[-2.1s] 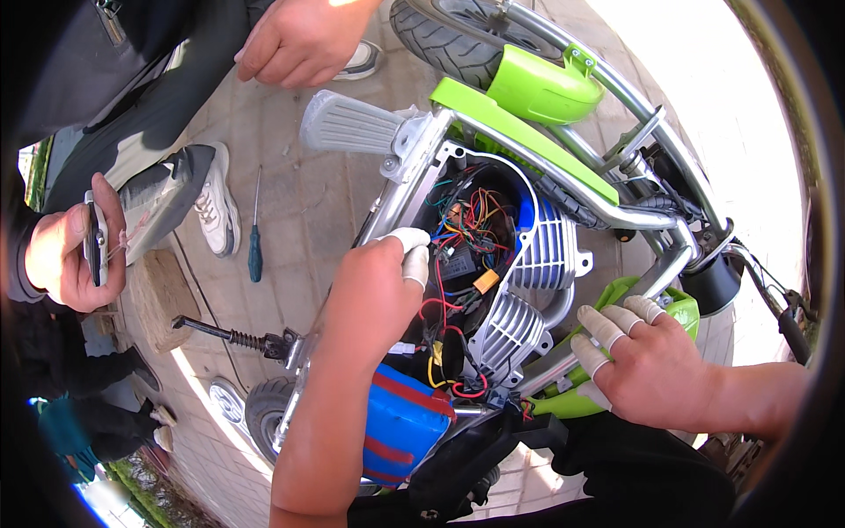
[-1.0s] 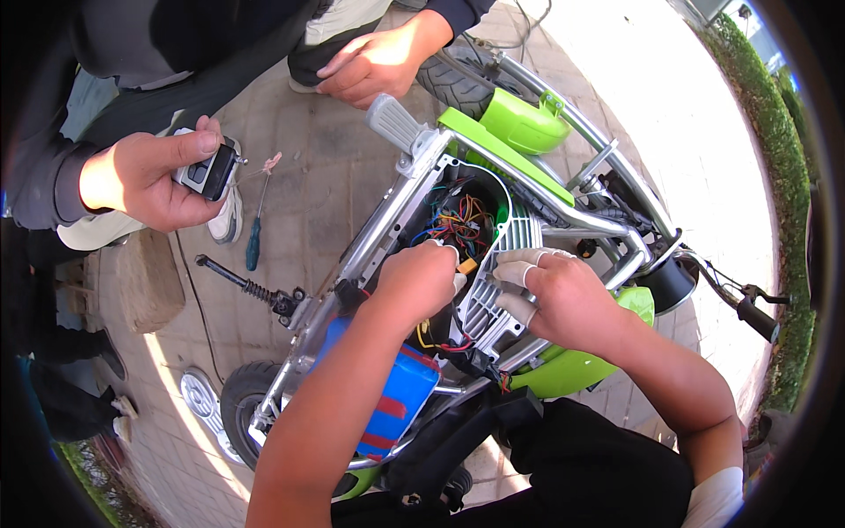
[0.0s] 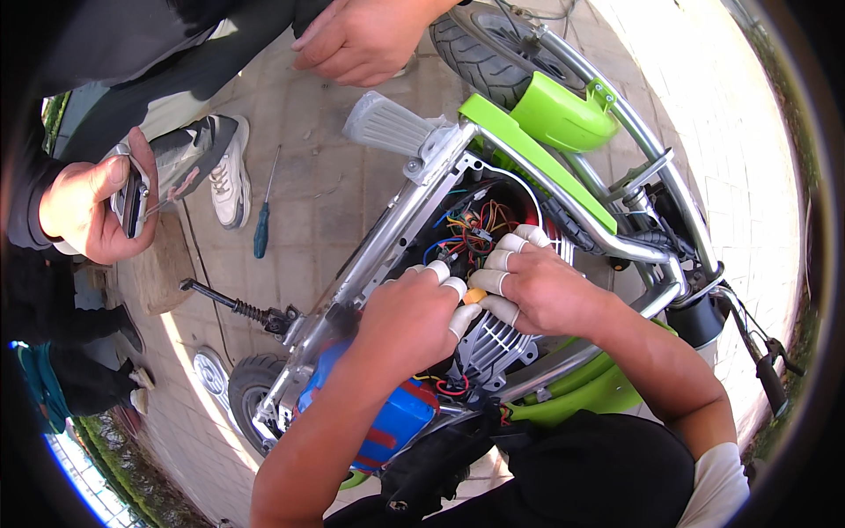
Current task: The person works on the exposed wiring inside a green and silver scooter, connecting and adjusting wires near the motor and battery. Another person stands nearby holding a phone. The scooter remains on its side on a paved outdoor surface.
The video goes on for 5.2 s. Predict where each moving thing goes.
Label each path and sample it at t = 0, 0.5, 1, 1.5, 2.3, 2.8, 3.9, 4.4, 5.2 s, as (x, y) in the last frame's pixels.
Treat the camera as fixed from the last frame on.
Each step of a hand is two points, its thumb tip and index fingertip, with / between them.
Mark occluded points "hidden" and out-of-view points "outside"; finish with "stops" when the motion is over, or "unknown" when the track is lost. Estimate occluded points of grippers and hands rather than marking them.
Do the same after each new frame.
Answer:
right hand: (490, 306)/(474, 286) (489, 306)/(478, 293) (489, 307)/(476, 291) (493, 305)/(476, 290) (489, 305)/(474, 289) (491, 305)/(475, 290) (491, 306)/(480, 286) (489, 307)/(479, 285) (509, 309)/(479, 295)

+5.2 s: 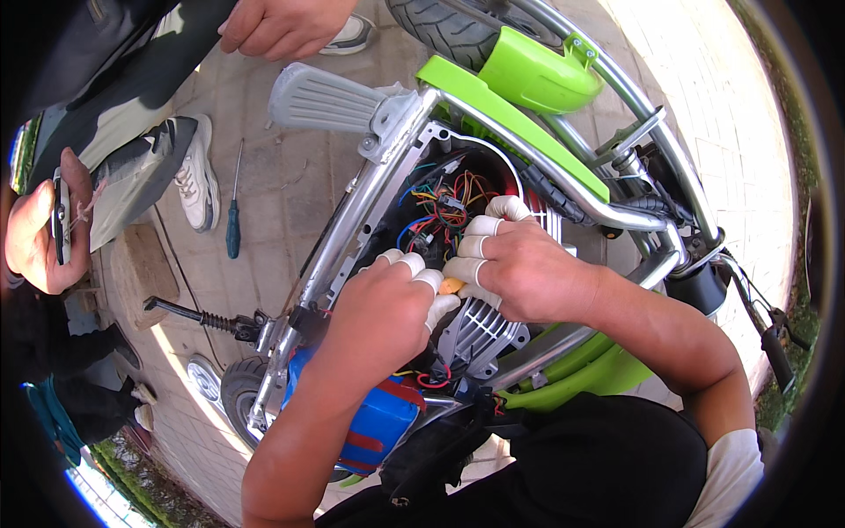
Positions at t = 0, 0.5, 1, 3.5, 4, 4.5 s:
yellow power connector: (450, 285) (449, 282) (449, 277) (461, 272) stops
left hand: (431, 308)/(428, 290) (437, 305)/(431, 281) (434, 299)/(429, 278) (358, 213)/(358, 197) (359, 216)/(358, 198) (366, 213)/(364, 198)
right hand: (494, 291)/(460, 278) (478, 288)/(456, 272) (478, 283)/(461, 263) unknown

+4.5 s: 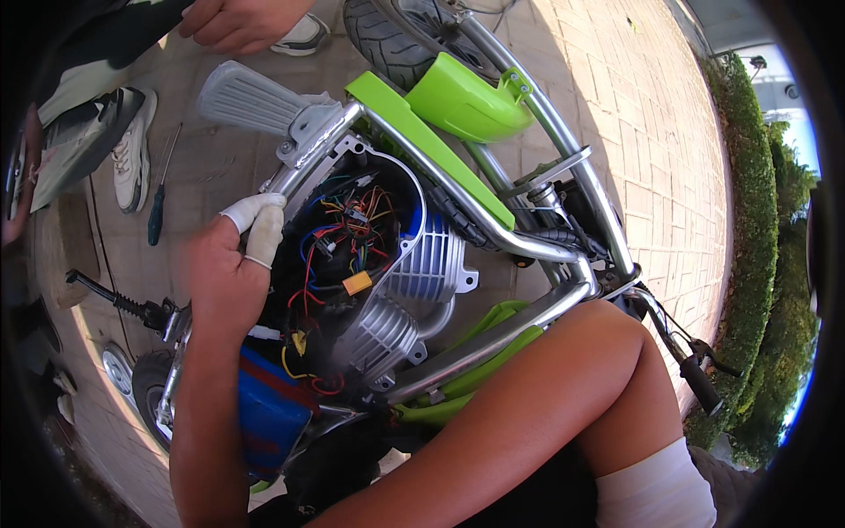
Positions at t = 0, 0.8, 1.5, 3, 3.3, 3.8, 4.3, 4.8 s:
yellow power connector: (357, 282) (357, 282) hidden (385, 270) (384, 270) (382, 270) (378, 275) (377, 277)
black controller with green circuit board: (333, 263) (333, 263) hidden (352, 242) (359, 249) (357, 242) (352, 233) (352, 233)
bundle of multicolored wires: (353, 216) (350, 211) (361, 199) (367, 203) (370, 205) (376, 199) stops
left hand: (279, 214)/(280, 199) (308, 243)/(308, 228) (285, 209)/(283, 196) (322, 264)/(331, 221) (331, 271)/(339, 248) (317, 251)/(328, 229) (312, 245)/(330, 227) (315, 242)/(334, 225)

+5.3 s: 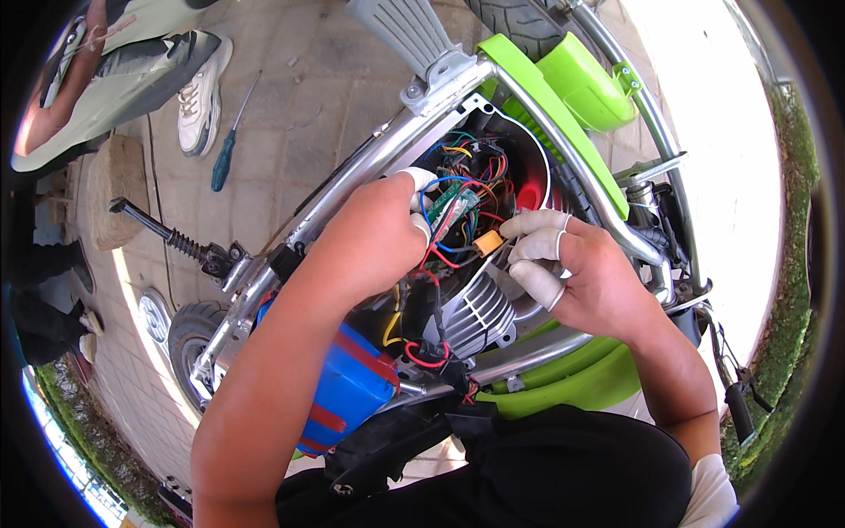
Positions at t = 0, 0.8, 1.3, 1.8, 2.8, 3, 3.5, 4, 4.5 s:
yellow power connector: (488, 242) (440, 276) (431, 280) (442, 280) stops
black controller with green circuit board: (452, 207) (434, 225) hidden hidden hidden hidden hidden hidden hidden
bundle of multicolored wires: (475, 172) (471, 188) (458, 192) (467, 190) stops
left hand: (399, 220)/(421, 194) (435, 218)/(427, 182) (417, 226)/(405, 208) (423, 228)/(412, 200) (429, 231)/(414, 200) (433, 232)/(411, 210) (435, 236)/(407, 228) (435, 237)/(411, 227) unknown
right hand: (515, 274)/(516, 260) (475, 331)/(482, 311) (478, 340)/(479, 327) (512, 425)/(482, 399) outside (464, 478)/(425, 459) (479, 304)/(516, 306) (480, 278)/(530, 288) (478, 282)/(528, 290)

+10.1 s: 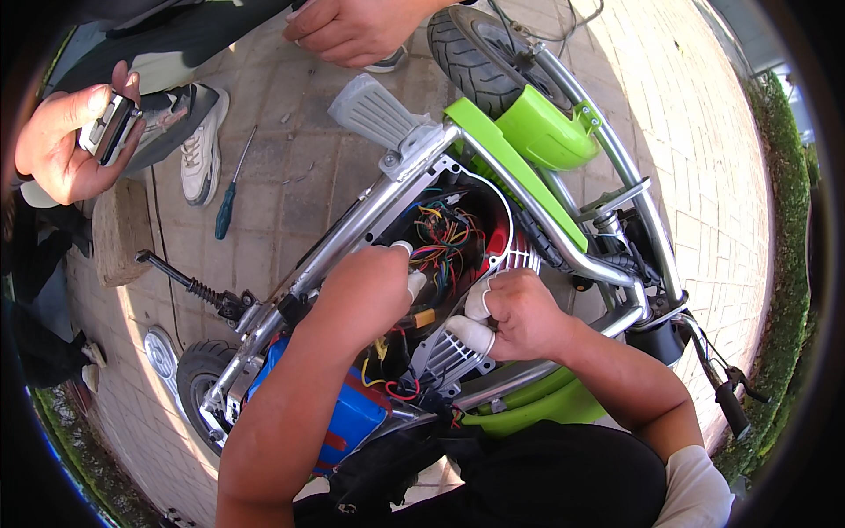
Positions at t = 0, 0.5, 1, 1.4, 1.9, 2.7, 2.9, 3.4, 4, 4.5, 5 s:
left hand: (417, 280)/(396, 272) (417, 280)/(396, 272) (418, 279)/(397, 272) (417, 279)/(398, 267) (415, 293)/(404, 282) (417, 262)/(410, 248) (425, 265)/(426, 249) (434, 306)/(449, 284) (431, 285)/(440, 254) (435, 268)/(405, 221) (451, 237)/(440, 210)
right hand: (453, 327)/(482, 327) (451, 327)/(488, 327) (450, 328)/(488, 328) (454, 316)/(468, 306) (458, 274)/(450, 237) (465, 300)/(453, 279) (463, 293)/(454, 275) (475, 290)/(453, 260) (475, 292)/(469, 270) (474, 295)/(468, 273) (467, 303)/(461, 279)

